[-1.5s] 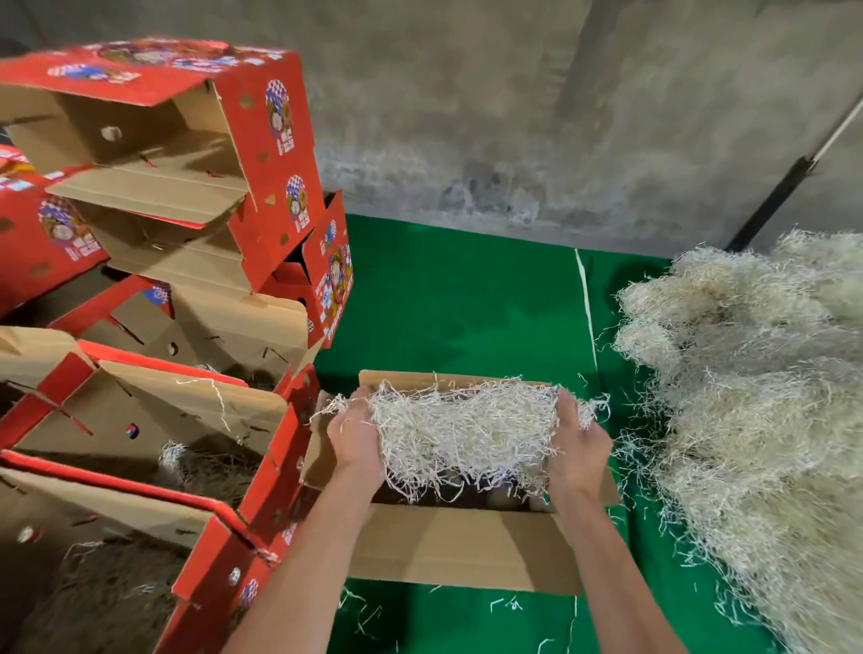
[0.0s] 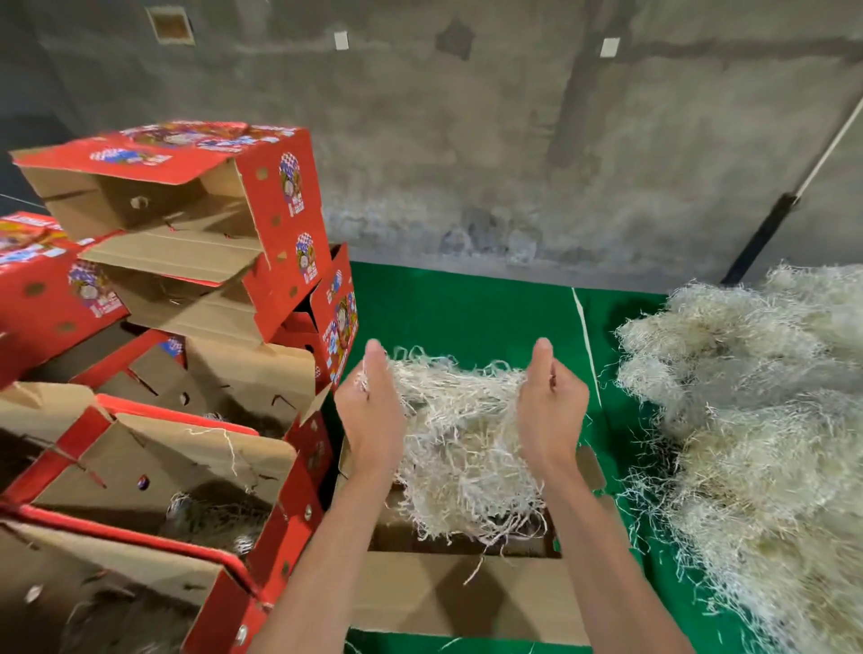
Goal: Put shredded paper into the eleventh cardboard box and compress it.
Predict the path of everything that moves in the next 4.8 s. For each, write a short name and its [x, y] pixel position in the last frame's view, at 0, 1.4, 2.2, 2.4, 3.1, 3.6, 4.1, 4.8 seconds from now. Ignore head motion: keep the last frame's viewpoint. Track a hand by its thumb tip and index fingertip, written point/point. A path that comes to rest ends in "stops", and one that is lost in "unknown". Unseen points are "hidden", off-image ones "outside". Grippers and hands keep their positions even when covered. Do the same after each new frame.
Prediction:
bunch of shredded paper: [458, 445] [450, 368] [462, 412] [465, 417] [470, 430] [448, 457] [472, 477] [455, 497]
left hand: [378, 342]/[387, 391] [434, 367]/[416, 382] [390, 365]/[378, 390] [399, 376]/[373, 381] [385, 387]/[376, 391] [428, 401]/[422, 400] [403, 404]/[420, 414] [413, 476]/[397, 450]
right hand: [541, 341]/[536, 391] [473, 361]/[446, 409] [560, 367]/[549, 381] [560, 364]/[549, 367] [568, 363]/[552, 377] [448, 413]/[461, 462] [559, 389]/[541, 391] [491, 478]/[524, 467]

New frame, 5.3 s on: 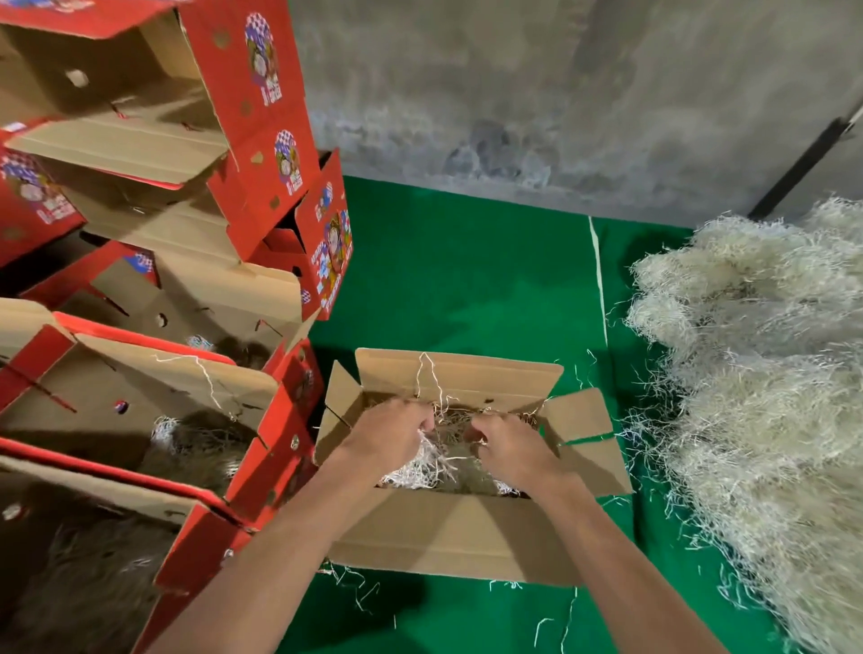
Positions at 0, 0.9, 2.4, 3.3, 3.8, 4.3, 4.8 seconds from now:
bunch of shredded paper: [448, 456] [452, 468] [455, 466] [448, 475] [450, 482] stops
left hand: [415, 434]/[429, 426] [411, 466]/[401, 469] [407, 474]/[412, 476] [387, 463]/[407, 456] [395, 500]/[395, 494] [429, 461]/[425, 463] [424, 478]/[423, 476]
right hand: [486, 448]/[474, 446] [500, 461]/[495, 461] [506, 484]/[495, 475] [515, 475]/[495, 464] [508, 513]/[508, 515] [469, 470]/[477, 467] [464, 475]/[471, 470]

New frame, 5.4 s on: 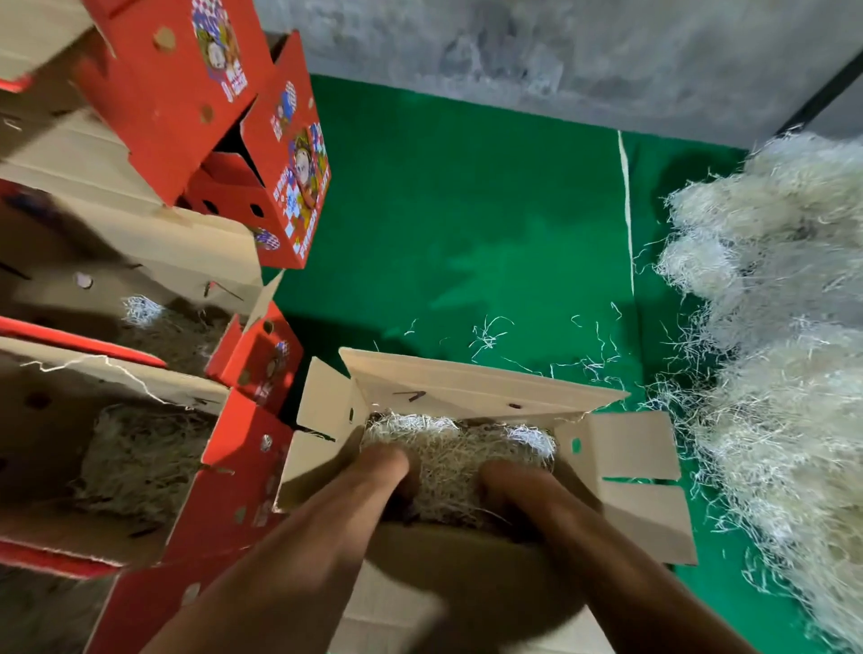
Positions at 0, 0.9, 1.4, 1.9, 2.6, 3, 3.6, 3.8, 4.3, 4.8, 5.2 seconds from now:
open red cardboard fruit box: [465, 485] [465, 485] [465, 485] [465, 485] [465, 485] [465, 485] [465, 485] [465, 485] [465, 485] [395, 495] [316, 498]
bunch of shredded paper: [449, 469] [455, 465] [461, 486] [452, 458] [456, 469] [454, 464] [470, 523] outside stops
left hand: [396, 491]/[392, 487] [412, 446]/[394, 417] [422, 430]/[420, 435] [431, 478]/[443, 432] [396, 478]/[385, 482] [414, 496]/[412, 507] [422, 491]/[413, 479] [446, 440]/[447, 457] [548, 433]/[561, 366] [469, 415]/[483, 372] [414, 404]/[425, 365]
right hand: [487, 493]/[487, 489] [490, 466]/[501, 435] [496, 447]/[492, 438] [458, 471]/[451, 448] [467, 493]/[477, 494] [472, 505]/[470, 499] [488, 480]/[486, 472] [497, 457]/[491, 463] [624, 425]/[674, 388] [550, 480]/[586, 451] [469, 461]/[518, 447]

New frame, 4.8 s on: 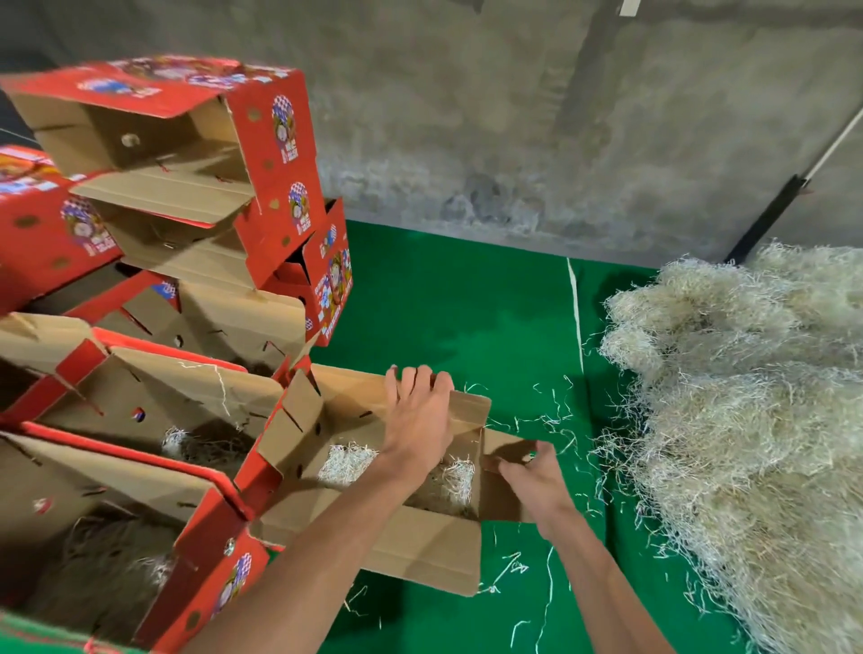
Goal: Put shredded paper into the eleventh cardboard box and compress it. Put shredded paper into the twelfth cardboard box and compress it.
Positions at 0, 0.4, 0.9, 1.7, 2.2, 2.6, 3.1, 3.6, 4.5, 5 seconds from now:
open red cardboard fruit box: [384, 472] [338, 463] [300, 457] [306, 421] stops
open red cardboard fruit box: [175, 138] [175, 138] [175, 138] [175, 138] [175, 138] [194, 142] [429, 193] [516, 393] [528, 436] [546, 464]
left hand: [436, 415]/[446, 386] [400, 405]/[409, 381] [384, 402]/[392, 383] [357, 343]/[358, 327] [256, 182]/[190, 147] [254, 164]/[261, 134] [408, 235]/[410, 237] [487, 388]/[515, 373] [602, 447]/[589, 418] [601, 446]/[599, 446]
right hand: [496, 472]/[523, 453] [438, 457]/[475, 450] [392, 452]/[436, 454] [390, 374]/[410, 372] [294, 247]/[315, 241] [290, 219]/[309, 215] [498, 225]/[521, 218] [576, 431]/[564, 436] [610, 459]/[607, 447] [723, 446]/[736, 431]

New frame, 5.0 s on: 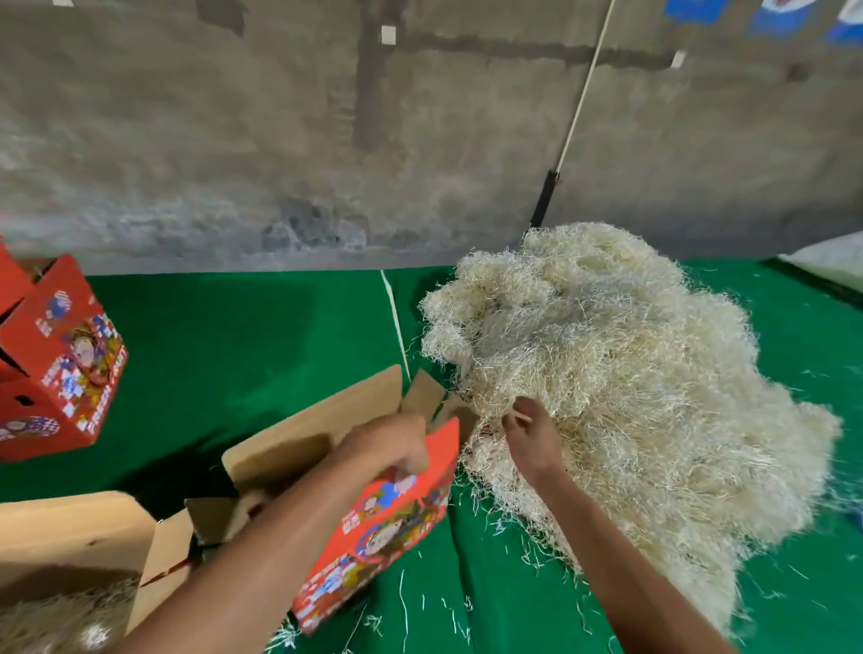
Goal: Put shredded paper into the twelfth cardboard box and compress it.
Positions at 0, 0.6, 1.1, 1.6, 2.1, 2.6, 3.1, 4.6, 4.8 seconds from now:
open red cardboard fruit box: [344, 506] [356, 470] [368, 493] [369, 466] stops
bunch of shredded paper: hidden hidden [511, 366] [458, 255] [417, 270] [294, 277] [248, 316] [379, 349] [323, 351]
left hand: [397, 463]/[397, 463] [498, 434]/[482, 432] [508, 437]/[483, 454] [482, 242]/[483, 263] [403, 237]/[416, 261] [267, 264]/[272, 275] [239, 295]/[252, 306] [369, 300]/[376, 326] [261, 321]/[307, 335]
right hand: [506, 418]/[516, 400] [502, 414]/[507, 350] [492, 376]/[499, 350] [460, 273]/[473, 248] [460, 328]/[475, 290] [516, 325]/[527, 289] [538, 325]/[567, 318] [475, 308]/[481, 304] [506, 320]/[502, 328]

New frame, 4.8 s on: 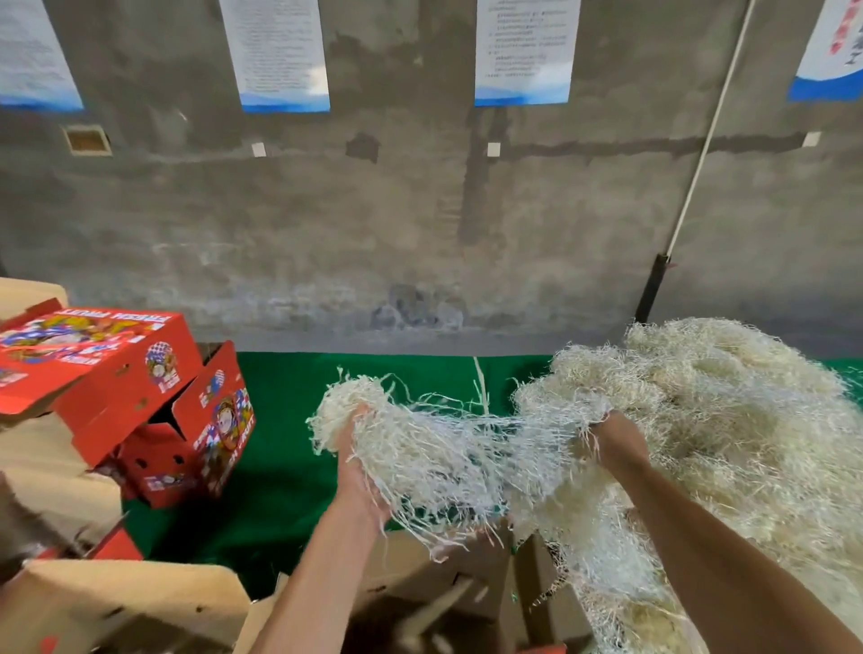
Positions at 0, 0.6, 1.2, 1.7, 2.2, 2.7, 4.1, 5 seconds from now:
open red cardboard fruit box: [431, 600] [431, 600] [431, 600] [431, 600] [431, 600] [431, 600] outside outside
bunch of shredded paper: [411, 452] [412, 394] [384, 388] [349, 404] [309, 414] [411, 434] [416, 612] [408, 653]
left hand: [361, 421]/[398, 436] [380, 376]/[412, 389] [342, 378]/[371, 398] [293, 383]/[323, 394] [262, 407]/[282, 417] [419, 400]/[395, 415] outside [371, 618]/[379, 615]
right hand: [603, 434]/[598, 442] [456, 469]/[472, 390] [541, 417]/[538, 420] [581, 434]/[594, 428] [585, 447]/[596, 447] [461, 402]/[439, 431] [428, 573]/[469, 547] [438, 642]/[419, 648]

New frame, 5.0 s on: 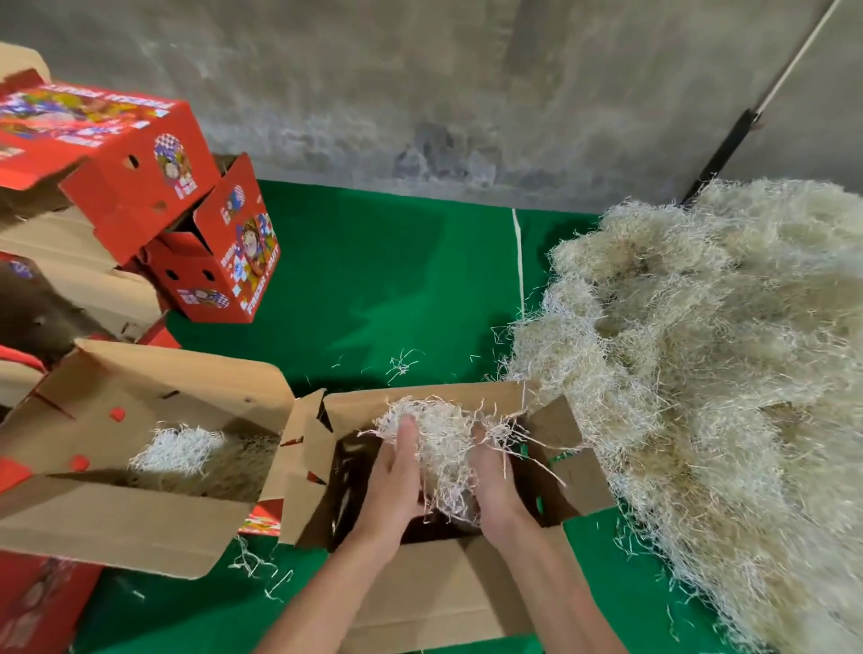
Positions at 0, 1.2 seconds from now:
left hand: [413, 421]/[415, 421] [388, 423]/[389, 434]
right hand: [469, 447]/[451, 449] [520, 411]/[498, 426]

